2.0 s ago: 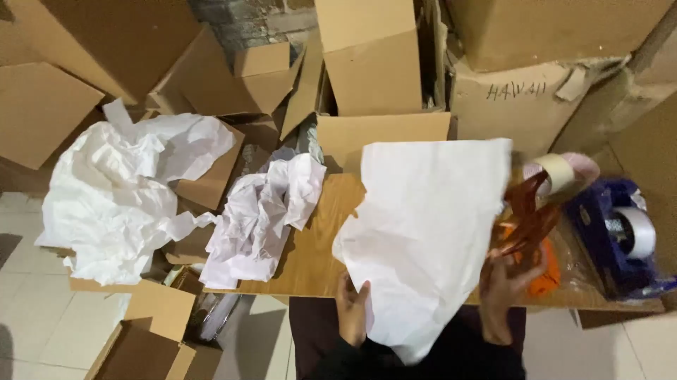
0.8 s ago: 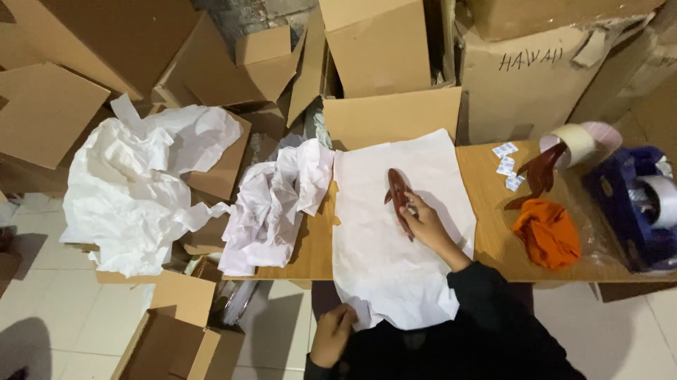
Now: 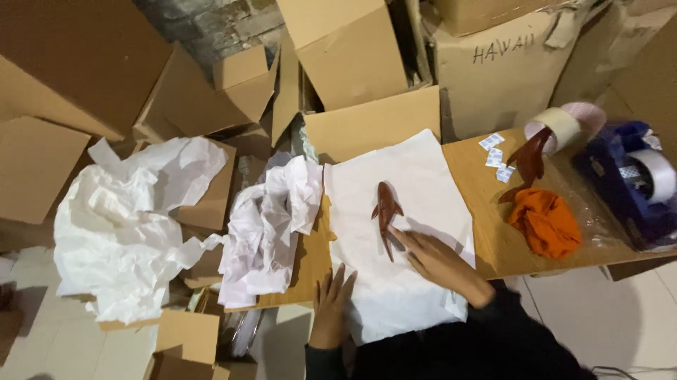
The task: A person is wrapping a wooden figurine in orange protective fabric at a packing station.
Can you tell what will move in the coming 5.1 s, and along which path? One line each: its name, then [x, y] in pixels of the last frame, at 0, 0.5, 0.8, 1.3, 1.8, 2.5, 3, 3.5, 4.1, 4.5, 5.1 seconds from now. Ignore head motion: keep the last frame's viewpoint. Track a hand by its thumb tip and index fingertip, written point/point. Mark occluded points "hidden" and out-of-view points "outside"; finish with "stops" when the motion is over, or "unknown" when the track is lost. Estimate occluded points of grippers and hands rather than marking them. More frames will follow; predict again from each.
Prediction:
white wrapping paper sheet: [398, 234] [399, 243] [394, 213] [392, 212] [390, 212] [387, 216] [374, 208] [382, 224] [392, 226] stops
left hand: [346, 310]/[354, 273] [350, 321]/[356, 284] [346, 292]/[346, 307] [336, 259]/[341, 278] [350, 265]/[327, 253] [406, 261]/[402, 253] [396, 254]/[398, 250] [399, 256]/[401, 249] [398, 254]/[370, 203] [399, 250]/[379, 205] [396, 247]/[382, 205]
right hand: [406, 257]/[390, 228] [486, 295]/[457, 281] [458, 254]/[466, 248] [461, 218]/[477, 213] [378, 265]/[370, 243] [366, 152]/[365, 137] [354, 149]/[352, 148] [368, 206]/[379, 213] [386, 209]/[367, 197] [391, 213]/[385, 199] [403, 221]/[401, 219]

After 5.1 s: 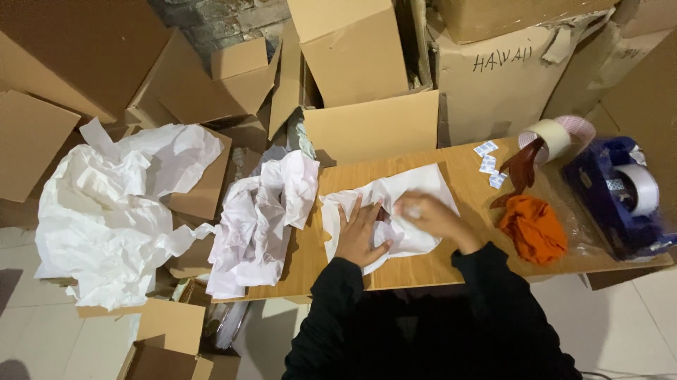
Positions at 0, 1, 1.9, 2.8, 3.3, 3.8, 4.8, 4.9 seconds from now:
white wrapping paper sheet: [388, 218] [414, 239] [396, 234] [397, 230] [388, 227] [396, 227] stops
brown wooden shark figurine: [381, 215] [407, 236] [407, 246] hidden hidden hidden hidden hidden
left hand: [393, 244]/[381, 201] [389, 262]/[410, 221] [390, 263]/[416, 236] [412, 284]/[397, 246] [387, 243]/[385, 242] [410, 263]/[406, 244] [421, 271]/[403, 240] [419, 272]/[409, 239]
right hand: [402, 218]/[400, 216] [462, 269]/[461, 243] [425, 253]/[409, 249] [412, 232]/[409, 231] [417, 256]/[409, 239] [410, 264]/[404, 242] [423, 281]/[430, 248] [424, 281]/[428, 247]

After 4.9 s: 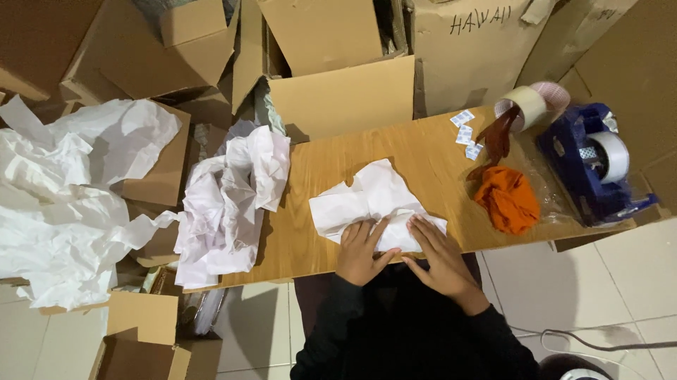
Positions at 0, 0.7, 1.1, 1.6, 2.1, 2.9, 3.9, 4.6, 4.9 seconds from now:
white wrapping paper sheet: [378, 208] [371, 207] [371, 209] [383, 228] [382, 236] [345, 227] [368, 223] [379, 229] [385, 227]
left hand: [399, 250]/[388, 218] [399, 251]/[394, 219] [398, 248]/[389, 225] [396, 268]/[387, 245] [394, 276]/[385, 252] [376, 247]/[364, 243] [347, 245]/[347, 239] [366, 259]/[363, 241] [366, 260]/[398, 223]
right hand: [404, 259]/[408, 224] [399, 245]/[391, 227] [408, 255]/[407, 228] [405, 202]/[414, 173] [365, 227]/[363, 208] [367, 257]/[354, 229] [396, 227]/[373, 227] [408, 226]/[397, 223] [405, 221]/[408, 215]

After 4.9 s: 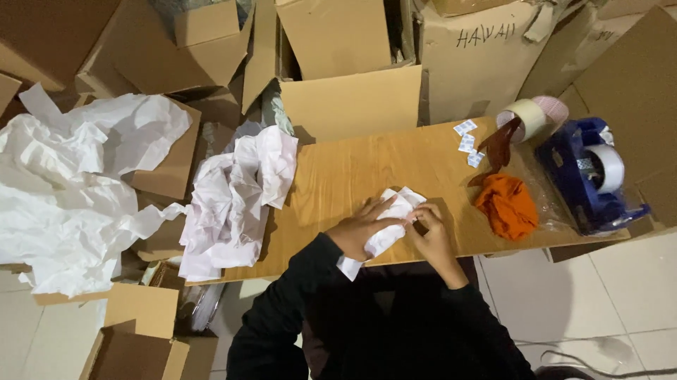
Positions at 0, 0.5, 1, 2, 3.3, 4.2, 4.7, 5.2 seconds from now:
left hand: [368, 258]/[400, 223] [375, 257]/[397, 225] [384, 241]/[390, 195] [377, 220]/[394, 212] [383, 252]/[406, 213] [365, 248]/[405, 204] stops
right hand: [407, 222]/[410, 217] [419, 221]/[420, 205] [404, 204]/[401, 192] [392, 225]/[395, 206] [636, 192]/[628, 202] [644, 195]/[632, 193] [632, 215]/[627, 228] [627, 218]/[618, 229]

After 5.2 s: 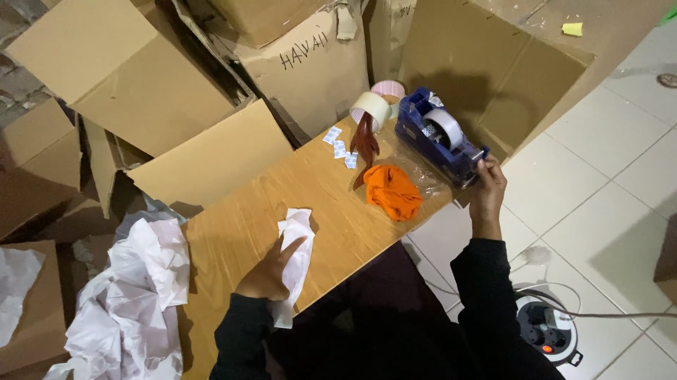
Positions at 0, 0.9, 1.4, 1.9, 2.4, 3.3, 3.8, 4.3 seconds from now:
right hand: [482, 160]/[481, 172] [486, 156]/[481, 172] [481, 161]/[475, 173] [433, 206]/[431, 215] [306, 233]/[310, 231] [304, 225]/[309, 203] [307, 238]/[302, 206] [301, 225]/[303, 201]

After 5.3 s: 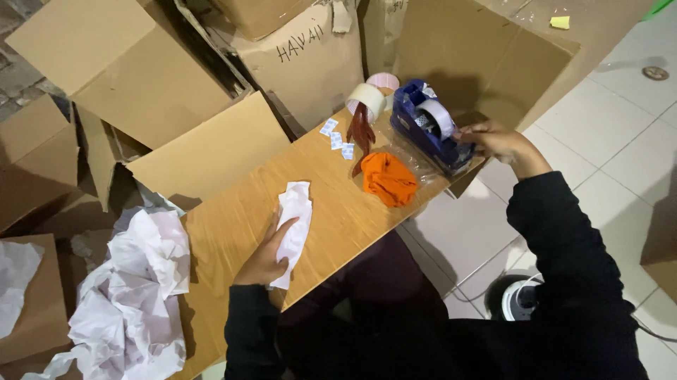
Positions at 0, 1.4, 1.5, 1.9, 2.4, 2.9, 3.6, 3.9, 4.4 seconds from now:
left hand: [287, 260]/[301, 213] [282, 262]/[297, 216] [283, 262]/[297, 216] [284, 262]/[297, 215] [284, 263]/[298, 216] [284, 266]/[297, 218] [280, 262]/[291, 216] [278, 265]/[287, 220] [276, 270]/[287, 219]
right hand: [456, 133]/[454, 133] [467, 154]/[467, 167] [470, 150]/[469, 167] [468, 149]/[467, 167] [465, 148]/[466, 167] [471, 150]/[463, 158] [358, 233]/[355, 230] [292, 253]/[294, 250] [287, 246]/[297, 241]

